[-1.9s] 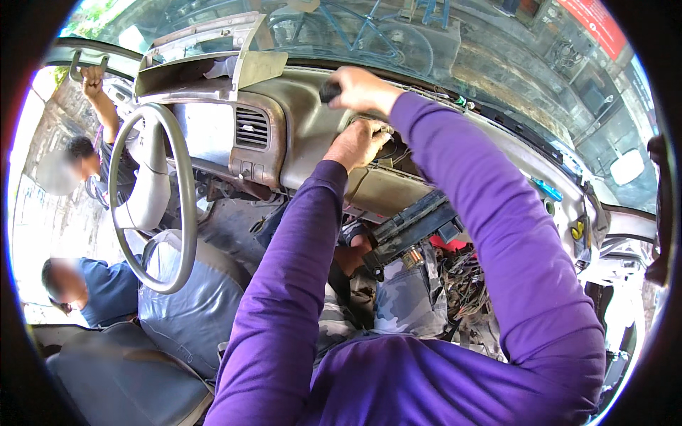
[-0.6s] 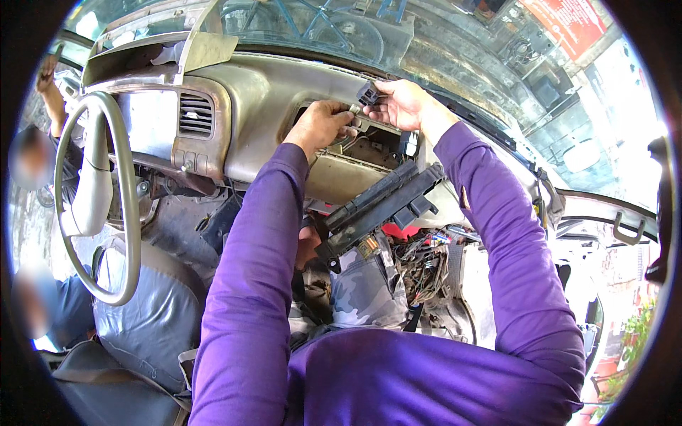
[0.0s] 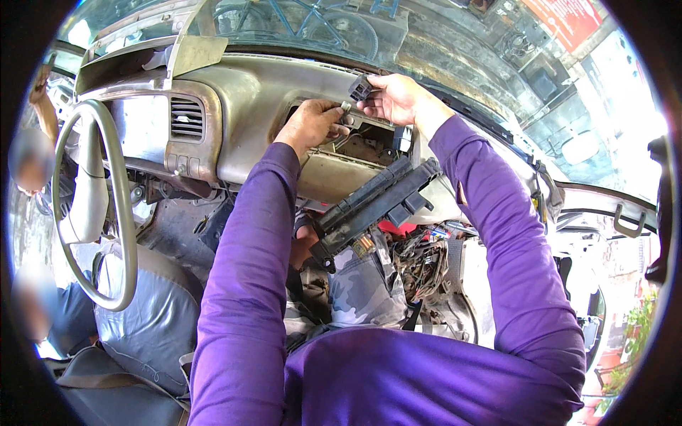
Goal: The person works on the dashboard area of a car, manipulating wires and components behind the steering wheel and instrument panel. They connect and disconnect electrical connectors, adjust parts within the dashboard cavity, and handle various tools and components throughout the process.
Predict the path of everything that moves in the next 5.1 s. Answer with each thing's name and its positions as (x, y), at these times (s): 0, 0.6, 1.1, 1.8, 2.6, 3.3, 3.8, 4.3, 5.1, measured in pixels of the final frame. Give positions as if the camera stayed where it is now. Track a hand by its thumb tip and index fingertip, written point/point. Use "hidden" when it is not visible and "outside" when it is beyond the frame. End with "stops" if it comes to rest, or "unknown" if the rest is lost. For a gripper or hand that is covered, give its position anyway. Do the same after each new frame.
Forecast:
small black relay: (360, 91) (367, 83) (355, 94) (348, 97) (342, 95) (315, 106) (308, 102) (307, 109) (301, 118)
white wire connector: (345, 106) (344, 105) (346, 107) (342, 110) (337, 112) (329, 123) (324, 130) (326, 121) (321, 127)
left hand: (342, 110)/(346, 111) (340, 109)/(345, 110) (343, 109)/(348, 114) (340, 111)/(346, 115) (333, 114)/(339, 117) (316, 81)/(320, 92) (298, 79)/(313, 94) (310, 82)/(314, 96) (297, 99)/(304, 102)
right hand: (368, 78)/(355, 85) (371, 70)/(367, 79) (357, 82)/(353, 87) (348, 90)/(345, 82) (340, 90)/(333, 86) (352, 139)/(345, 134) (332, 134)/(333, 129) (328, 130)/(336, 125) (329, 139)/(333, 129)

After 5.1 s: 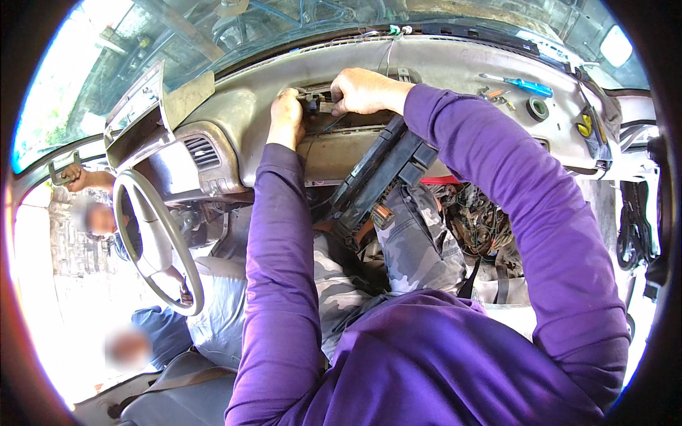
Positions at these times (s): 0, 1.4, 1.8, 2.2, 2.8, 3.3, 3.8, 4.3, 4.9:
small black relay: (308, 105) (322, 105) (322, 99) (323, 100) (325, 101) (312, 106) (299, 111) (298, 112) (309, 104)
white wire connector: (326, 106) (343, 79) (345, 75) (342, 79) (342, 74) (331, 80) (321, 91) (325, 86) (325, 93)
left hand: (296, 91)/(305, 89) (313, 88)/(320, 88) (313, 83)/(321, 83) (338, 79)/(334, 82) (308, 82)/(310, 88) (295, 74)/(304, 88) (286, 78)/(297, 92) (293, 89)/(303, 95) (304, 83)/(310, 93)
right hand: (337, 115)/(340, 104) (345, 87)/(354, 86) (349, 78)/(354, 83) (346, 78)/(358, 87) (344, 72)/(350, 79) (334, 81)/(349, 87) (327, 91)/(337, 98) (328, 86)/(340, 94) (325, 90)/(344, 99)

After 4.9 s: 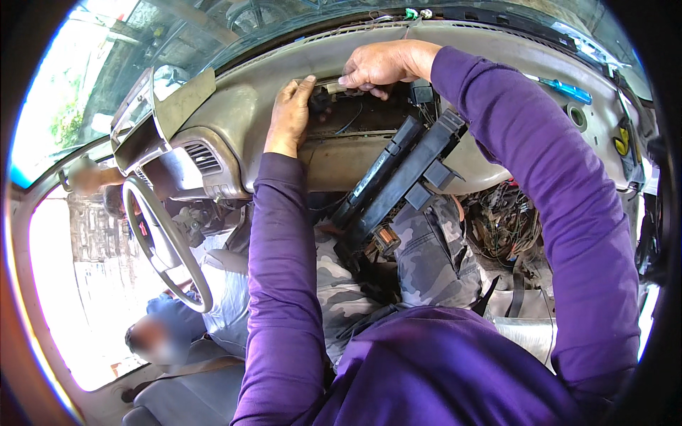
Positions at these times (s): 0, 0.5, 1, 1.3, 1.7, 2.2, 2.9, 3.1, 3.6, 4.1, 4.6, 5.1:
small black relay: (319, 99) (321, 89) (323, 89) (324, 90) (329, 92) (317, 99) (330, 113) (318, 112) (307, 106) (299, 102) (300, 103) hidden
white wire connector: (336, 87) (336, 84) (336, 85) (335, 86) (336, 87) (330, 102) (339, 113) (325, 115) (318, 104) (313, 100) stops
long black fuse box: (402, 181) (402, 181) (402, 181) (402, 181) (402, 181) (402, 181) (402, 181) (402, 181) (402, 181) (402, 181) (402, 181) (364, 154)
left hand: (312, 76)/(321, 87) (315, 73)/(305, 85) (315, 73)/(307, 84) (315, 73)/(309, 85) (321, 77)/(317, 83) (351, 106)/(320, 97) (350, 120)/(327, 105) (333, 118)/(307, 98) (320, 113)/(305, 97) (299, 112)/(293, 97) (366, 278)/(329, 211) (306, 195)/(295, 167)
right hand: (336, 83)/(358, 93) (339, 83)/(362, 92) (337, 81)/(362, 89) (334, 83)/(360, 91) (335, 91)/(356, 94) (401, 45)/(394, 38) (436, 276)/(433, 270) (437, 274)/(434, 268) (438, 273)/(435, 267) (436, 272)/(435, 265) (441, 258)/(440, 249) (446, 177)/(449, 130)

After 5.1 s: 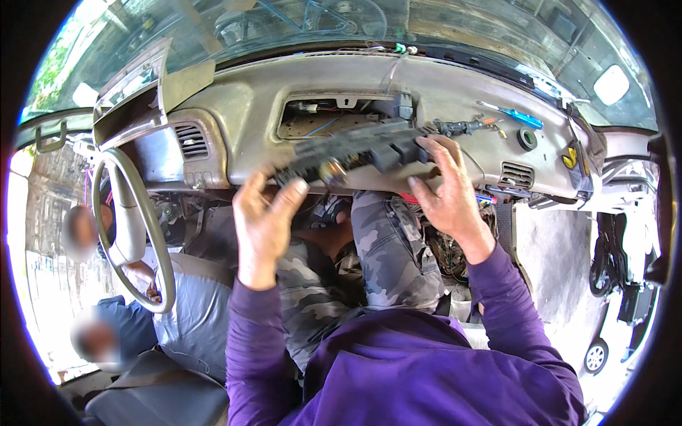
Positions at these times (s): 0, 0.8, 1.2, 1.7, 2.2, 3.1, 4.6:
long black fuse box: (352, 154) (355, 106) (339, 77) (340, 75) (336, 96) (337, 95) (331, 97)
left hand: (302, 181)/(289, 158) (295, 68)/(270, 97) (307, 27)/(278, 50) (362, 101)/(354, 94) (360, 115)/(357, 116) (353, 94)/(344, 93) (350, 104)/(351, 105)
right hand: (418, 180)/(423, 140) (422, 144)/(431, 103) (376, 109)/(371, 61) (380, 104)/(370, 72) (378, 121)/(363, 78) (388, 127)/(382, 84) (390, 114)/(372, 84)

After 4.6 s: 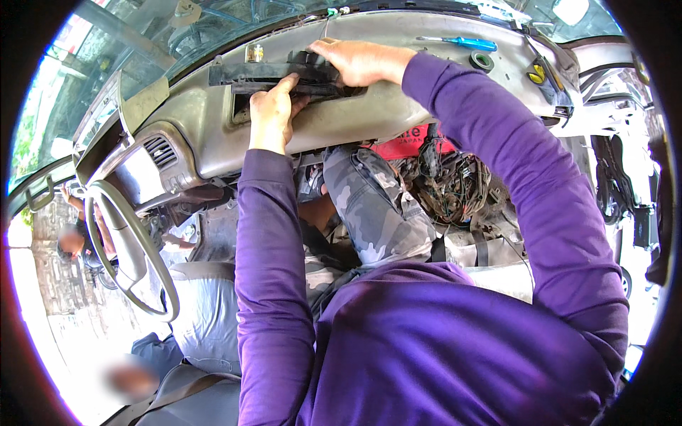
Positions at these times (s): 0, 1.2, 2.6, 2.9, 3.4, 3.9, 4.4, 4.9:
long black fuse box: (275, 75) (274, 73) (283, 99) (296, 95) (288, 98) (287, 97) (288, 93) (295, 85)
left hand: (293, 75)/(296, 76) (291, 67)/(297, 73) (284, 131)/(268, 87) (282, 131)/(269, 83) (293, 109)/(258, 111) (294, 107)/(254, 116) (292, 106)/(264, 90) (315, 99)/(293, 67)
right hand: (336, 74)/(311, 51) (332, 87)/(313, 53) (325, 86)/(289, 72) (349, 93)/(351, 90) (342, 88)/(345, 88) (341, 97)/(343, 97) (339, 94)/(347, 91) (334, 91)/(345, 90)

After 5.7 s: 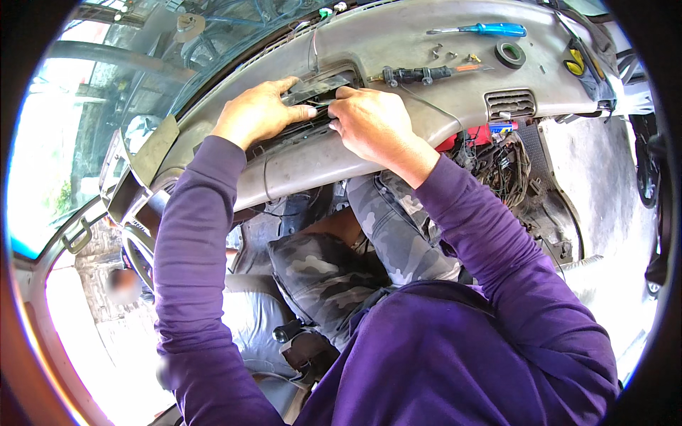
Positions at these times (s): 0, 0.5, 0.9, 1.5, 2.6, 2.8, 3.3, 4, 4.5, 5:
long black fuse box: (293, 103) (284, 115) (282, 116) (294, 113) (304, 115) (303, 112) (295, 115) (284, 126) (286, 123) (278, 116)
left hand: (311, 114)/(289, 80) (308, 130)/(306, 82) (303, 129)/(319, 82) (303, 124)/(306, 87) (302, 130)/(303, 92) (302, 132)/(302, 93) (305, 131)/(303, 91) (316, 134)/(311, 106) (317, 130)/(315, 104) (319, 118)/(316, 86)
right hand: (335, 126)/(342, 118) (336, 118)/(343, 113) (336, 113)/(345, 106) (345, 107)/(348, 90) (352, 119)/(353, 118) (354, 112)/(355, 111) (346, 112)/(342, 108) (347, 117)/(340, 103) (342, 111)/(339, 101) (340, 112)/(340, 100)

